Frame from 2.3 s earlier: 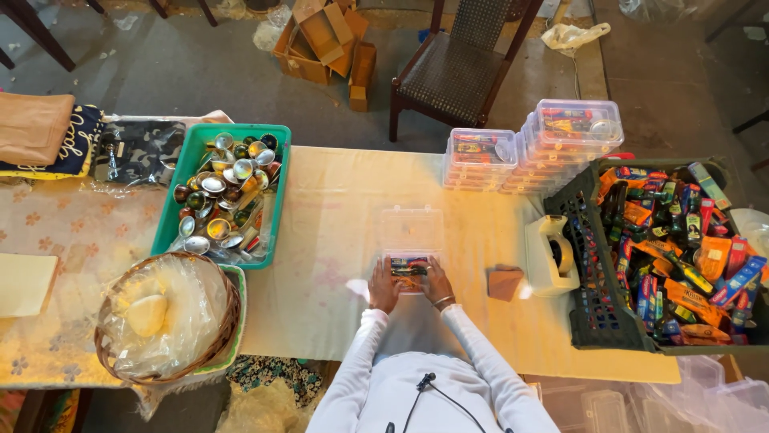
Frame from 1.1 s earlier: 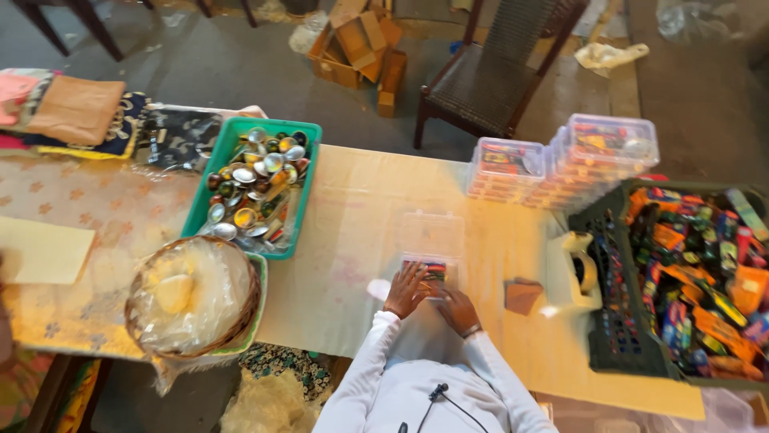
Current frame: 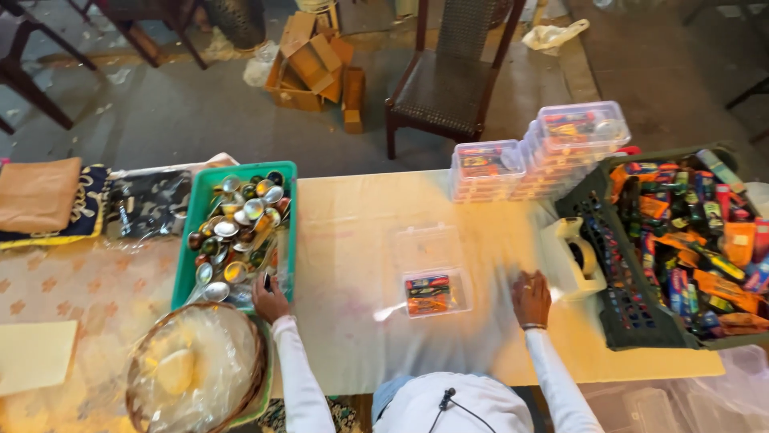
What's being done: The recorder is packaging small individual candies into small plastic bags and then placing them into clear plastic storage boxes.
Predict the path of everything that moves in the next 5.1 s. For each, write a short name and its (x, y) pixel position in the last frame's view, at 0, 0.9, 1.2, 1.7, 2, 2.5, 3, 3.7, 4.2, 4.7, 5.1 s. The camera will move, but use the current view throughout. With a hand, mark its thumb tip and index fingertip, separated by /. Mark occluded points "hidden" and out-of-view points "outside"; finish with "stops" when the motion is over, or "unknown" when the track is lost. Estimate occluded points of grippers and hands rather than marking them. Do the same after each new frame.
brown cloth: (524, 283) hidden hidden hidden hidden hidden hidden hidden hidden (444, 290) (446, 275)
small dark round cup with shiny inside: (268, 283) hidden hidden hidden hidden hidden hidden (429, 274) hidden hidden hidden
left hand: (277, 275)/(267, 273) (413, 267)/(434, 263) (423, 271)/(436, 270) (432, 275)/(445, 274) (408, 270)/(429, 273) (401, 272)/(433, 272) (419, 271)/(432, 285) (423, 272)/(427, 262) (415, 276)/(429, 273) (422, 277)/(441, 278) (441, 291)/(450, 286)
right hand: (512, 292)/(521, 279) (426, 283)/(425, 268) (426, 276)/(429, 270) (443, 262)/(452, 254) (432, 287)/(427, 274) (426, 288)/(420, 272) (432, 282)/(434, 269) (437, 275)/(440, 269) (419, 289)/(416, 274) (434, 276)/(435, 277) (451, 261)/(444, 259)

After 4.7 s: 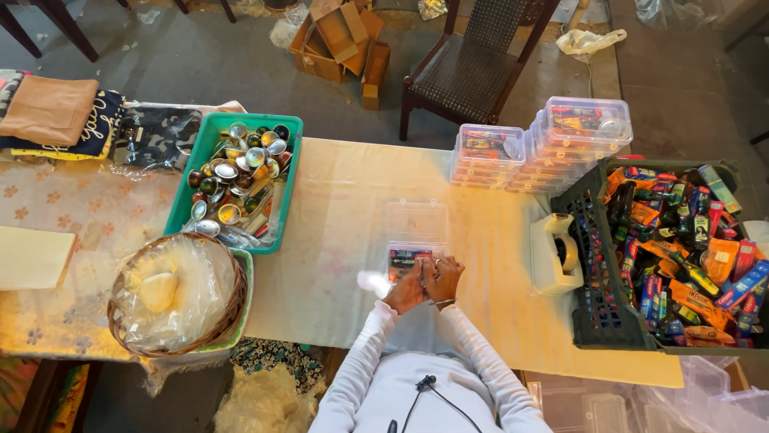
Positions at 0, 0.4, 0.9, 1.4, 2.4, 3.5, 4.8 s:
left hand: (415, 258)/(433, 262) (431, 274)/(441, 272) (414, 260)/(424, 256) (433, 273)/(438, 257) (430, 267)/(438, 260) (432, 267)/(444, 267) (407, 252)/(418, 240)
right hand: (426, 258)/(427, 259) (444, 246)/(439, 243) (410, 268)/(405, 250) (437, 248)/(429, 241) (430, 257)/(430, 257) (439, 247)/(438, 254) (416, 261)/(412, 244)

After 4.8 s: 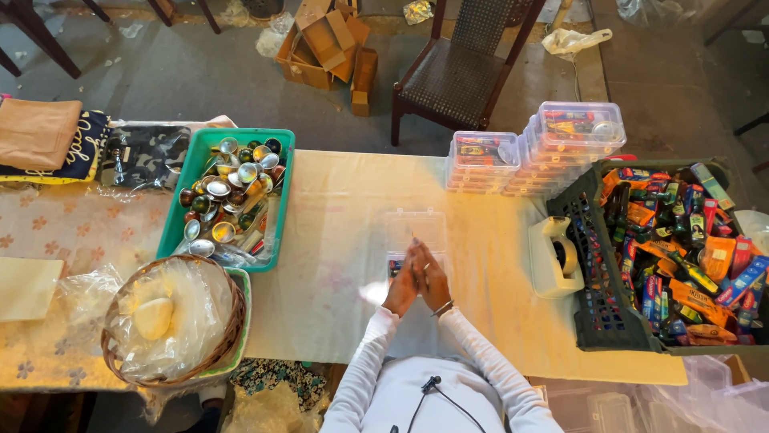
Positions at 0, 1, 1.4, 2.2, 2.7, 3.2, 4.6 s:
left hand: (404, 258)/(415, 246) (422, 267)/(426, 252) (416, 273)/(415, 257) (422, 272)/(420, 262) (422, 271)/(413, 255) (398, 259)/(405, 251) (408, 262)/(413, 259)
right hand: (413, 268)/(409, 251) (431, 252)/(428, 241) (411, 264)/(407, 247) (423, 261)/(417, 250) (422, 258)/(416, 247) (427, 263)/(432, 247) (413, 268)/(406, 255)

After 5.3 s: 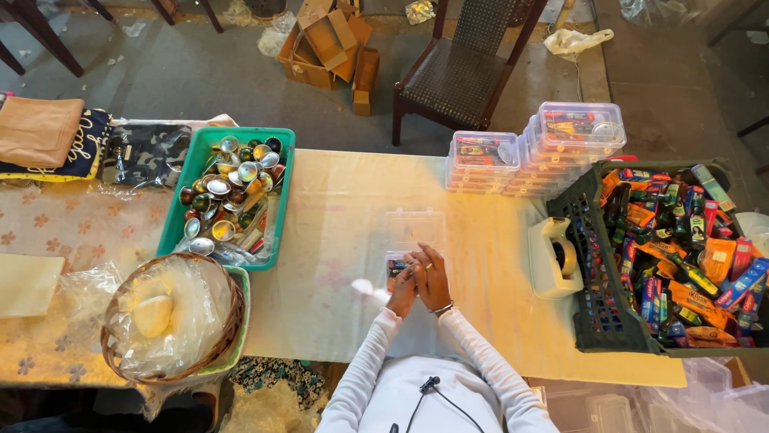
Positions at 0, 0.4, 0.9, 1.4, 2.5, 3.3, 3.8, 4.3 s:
brown cloth: hidden hidden hidden (437, 264) hidden hidden hidden (454, 282)
left hand: (417, 267)/(422, 266) (421, 268)/(427, 269) (424, 270)/(432, 270) (434, 279)/(440, 282) (413, 264)/(433, 265) (396, 261)/(422, 258) (423, 268)/(430, 276) (431, 278)/(430, 281)
right hand: (414, 268)/(407, 255) (427, 258)/(420, 256) (422, 262)/(424, 263) (443, 251)/(437, 255) (424, 251)/(421, 246) (414, 262)/(413, 264) (417, 272)/(416, 269) (456, 271)/(451, 276)

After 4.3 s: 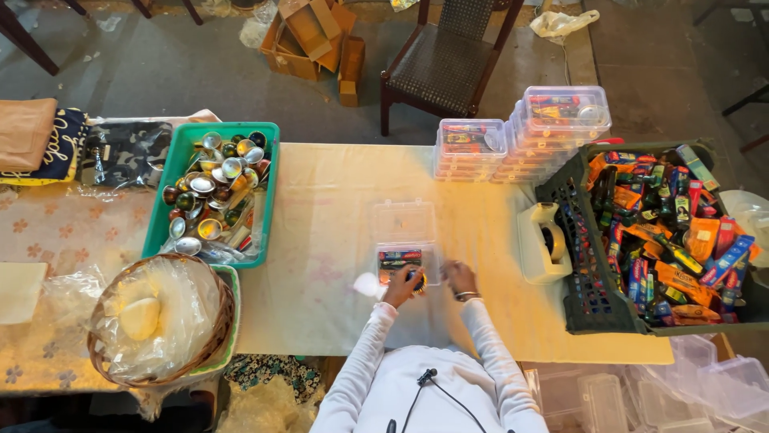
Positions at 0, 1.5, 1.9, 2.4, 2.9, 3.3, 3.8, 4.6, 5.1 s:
clear plastic box with hinged lid: (405, 263) (405, 263) (400, 260) (403, 251) (404, 248) (407, 248) (408, 252) (425, 254) (461, 154)
brown cloth: (447, 272) (493, 280) stops
small dark round cup with shiny inside: (416, 279) (419, 267) (419, 266) (421, 260) (422, 258) (426, 260) (427, 263) (446, 251) (487, 152)
left hand: (424, 269)/(423, 272) (419, 290)/(422, 263) (412, 279)/(423, 263) (404, 278)/(412, 262) (394, 262)/(387, 250) (388, 269)/(380, 252) (388, 255)/(375, 251) (411, 270)/(411, 272) (398, 266)/(409, 271)
right hand: (449, 261)/(445, 266) (435, 256)/(440, 246) (427, 229)/(436, 219) (439, 248)/(429, 237) (426, 259)/(431, 250) (427, 265)/(435, 250) (430, 265)/(440, 263) (435, 259)/(429, 267) (471, 168)/(471, 177)

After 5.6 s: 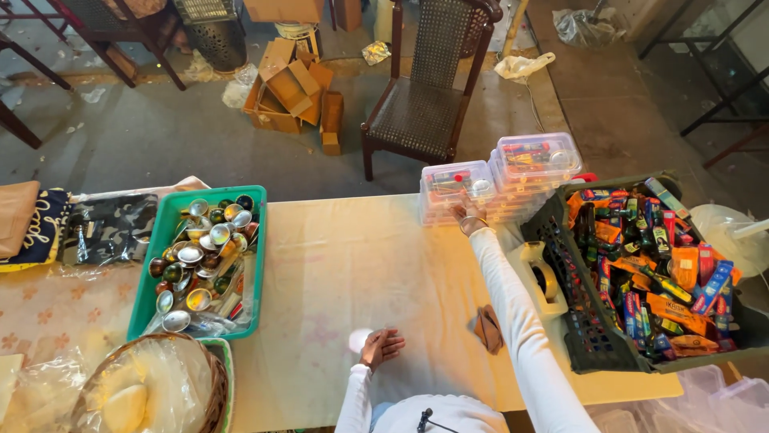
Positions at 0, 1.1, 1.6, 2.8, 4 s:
right hand: (460, 193)/(461, 194) (541, 262)/(547, 258) (501, 245)/(508, 231) (450, 196)/(450, 185) (624, 250)/(640, 238)

